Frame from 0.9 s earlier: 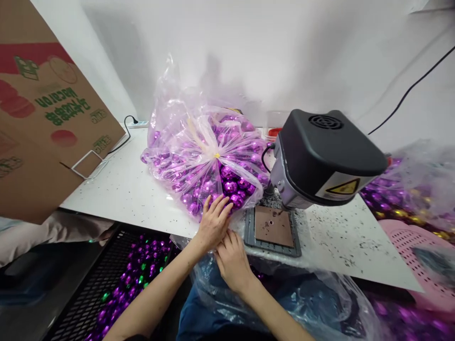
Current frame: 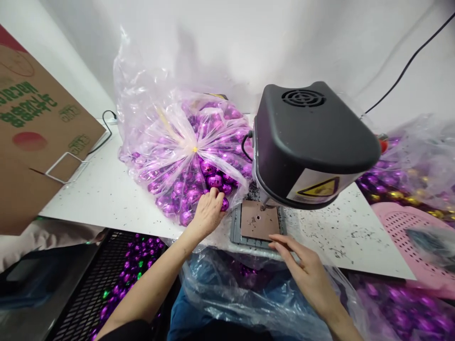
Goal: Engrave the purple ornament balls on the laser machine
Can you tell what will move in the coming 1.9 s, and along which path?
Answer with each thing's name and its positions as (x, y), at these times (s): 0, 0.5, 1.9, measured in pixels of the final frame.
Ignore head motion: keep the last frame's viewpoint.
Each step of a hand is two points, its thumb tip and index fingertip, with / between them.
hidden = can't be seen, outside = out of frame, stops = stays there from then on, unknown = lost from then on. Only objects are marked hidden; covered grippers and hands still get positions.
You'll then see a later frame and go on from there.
purple ornament ball: (223, 203) (234, 217) (256, 211)
left hand: (224, 209)/(224, 196) (227, 217)/(234, 201) (261, 219)/(256, 201)
right hand: (275, 246)/(270, 237) (269, 242)/(264, 235) (297, 267)/(296, 268)

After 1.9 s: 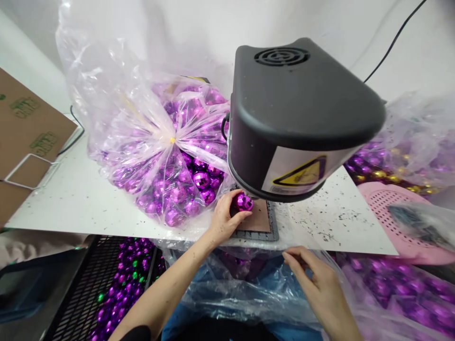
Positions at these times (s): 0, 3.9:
purple ornament ball: (243, 203) (233, 199)
left hand: (249, 210)/(243, 192) (239, 203)/(235, 188)
right hand: (285, 257)/(285, 257) (366, 93)/(340, 116)

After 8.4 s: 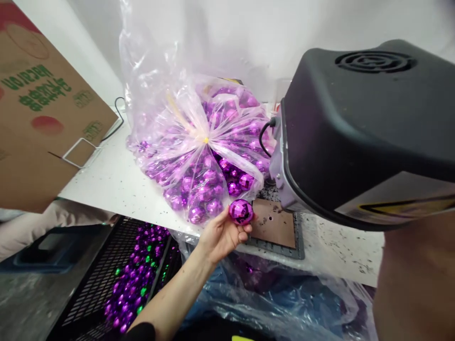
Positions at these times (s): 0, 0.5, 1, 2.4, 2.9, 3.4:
purple ornament ball: (241, 212) (157, 220) hidden hidden hidden hidden
purple ornament ball: (246, 182) (246, 182) (248, 178) (276, 217) stops
red machine lever handle: hidden hidden hidden hidden outside (414, 272)
left hand: (233, 204)/(249, 209) (154, 216)/(159, 208) (246, 190)/(261, 179) (284, 226)/(280, 209) stops

